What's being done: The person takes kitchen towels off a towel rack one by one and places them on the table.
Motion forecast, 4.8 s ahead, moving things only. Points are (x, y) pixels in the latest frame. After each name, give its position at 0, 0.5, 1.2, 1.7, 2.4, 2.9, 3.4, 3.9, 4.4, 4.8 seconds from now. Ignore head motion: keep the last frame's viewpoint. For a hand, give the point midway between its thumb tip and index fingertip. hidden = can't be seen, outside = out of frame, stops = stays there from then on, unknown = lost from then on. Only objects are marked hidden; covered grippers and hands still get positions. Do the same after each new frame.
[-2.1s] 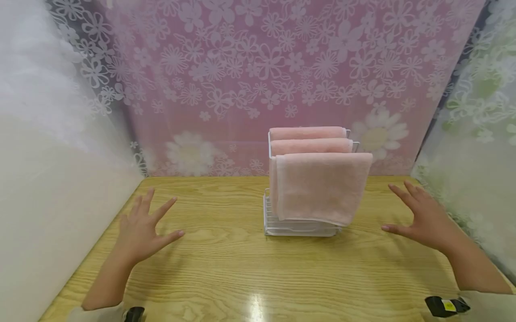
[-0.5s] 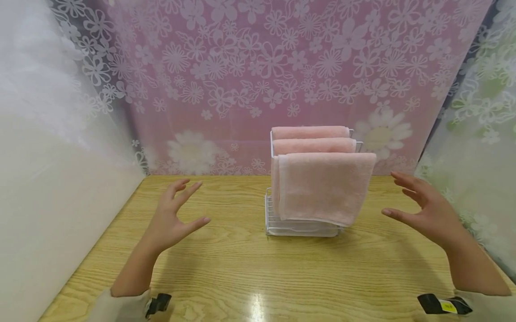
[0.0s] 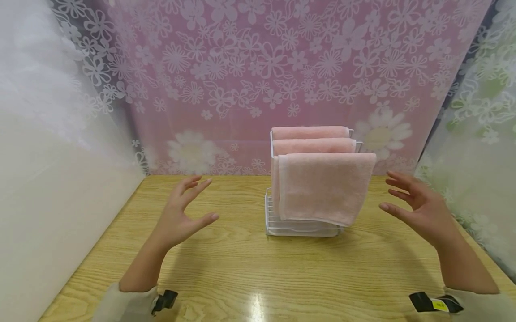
left hand: (220, 198) (233, 196) (254, 185) (271, 175) (295, 160) (310, 161) (314, 157) (308, 159) (324, 158) (334, 160)
right hand: (389, 190) (387, 186) (382, 181) (382, 178) (380, 174) (374, 173) (369, 172) stops

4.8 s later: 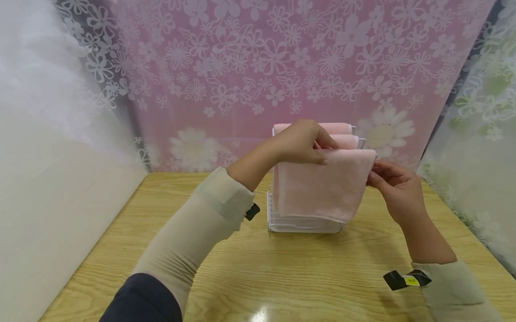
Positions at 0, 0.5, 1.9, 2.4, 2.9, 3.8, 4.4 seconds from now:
pink folded towel: (322, 182) (322, 182) (321, 180) (320, 180) (321, 175) (310, 186) (299, 186)
left hand: (337, 156) (337, 156) (332, 157) (332, 154) (329, 151) (308, 172) (292, 176)

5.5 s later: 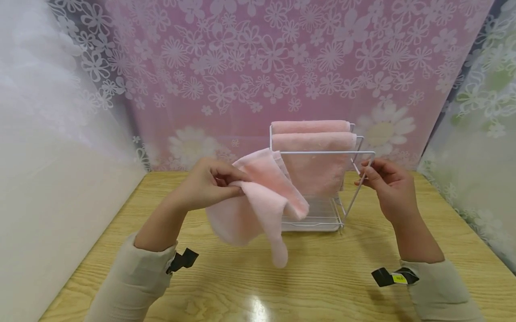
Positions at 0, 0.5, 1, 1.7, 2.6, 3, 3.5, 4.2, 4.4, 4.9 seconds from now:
pink folded towel: (260, 199) (241, 215) (228, 207) (225, 191) (241, 174) (245, 173) (232, 187) (227, 192) stops
left hand: (253, 186) (244, 191) (230, 183) (225, 170) (237, 156) (241, 154) (224, 168) (213, 180) (211, 183) (213, 196)

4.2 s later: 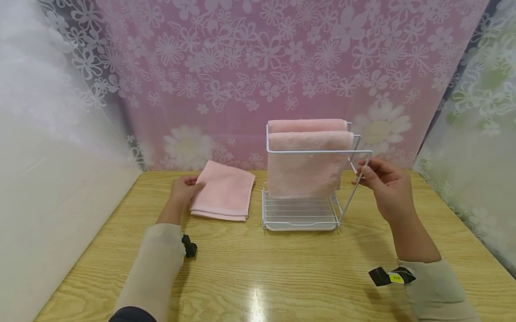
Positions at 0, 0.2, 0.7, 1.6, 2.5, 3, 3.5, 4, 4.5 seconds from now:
pink folded towel: (223, 191) (223, 193) (223, 194) (235, 189) stops
left hand: (209, 180) (208, 183) (209, 196) (223, 192) (227, 179) (238, 170) (248, 163) (254, 158) (259, 154)

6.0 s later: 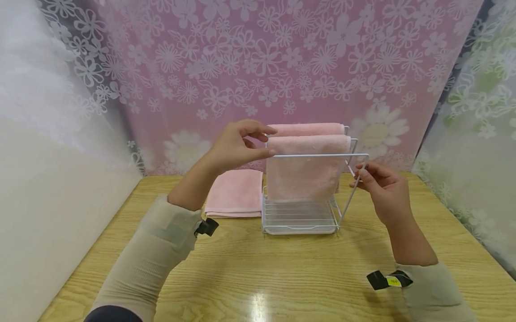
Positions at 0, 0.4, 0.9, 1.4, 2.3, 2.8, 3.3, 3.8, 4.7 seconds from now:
pink folded towel: (306, 167) (306, 167) (306, 167) (306, 167) (306, 167) (306, 166) (306, 160) (307, 157) (302, 147)
left hand: (281, 144) (289, 140) (299, 141) (305, 138) (310, 144) (310, 141) (312, 135) (311, 135) (293, 134)

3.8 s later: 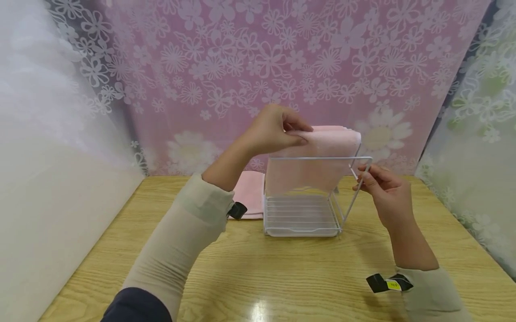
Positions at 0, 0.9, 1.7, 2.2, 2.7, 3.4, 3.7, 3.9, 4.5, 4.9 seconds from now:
pink folded towel: (310, 159) (305, 150) (298, 153) (286, 162) (264, 200) (222, 218) (216, 215) (210, 212) (194, 208) (186, 209)
left hand: (314, 137) (296, 136) (267, 160) (250, 171) (232, 184) (221, 190) (215, 188) (209, 185) (191, 183) (182, 184)

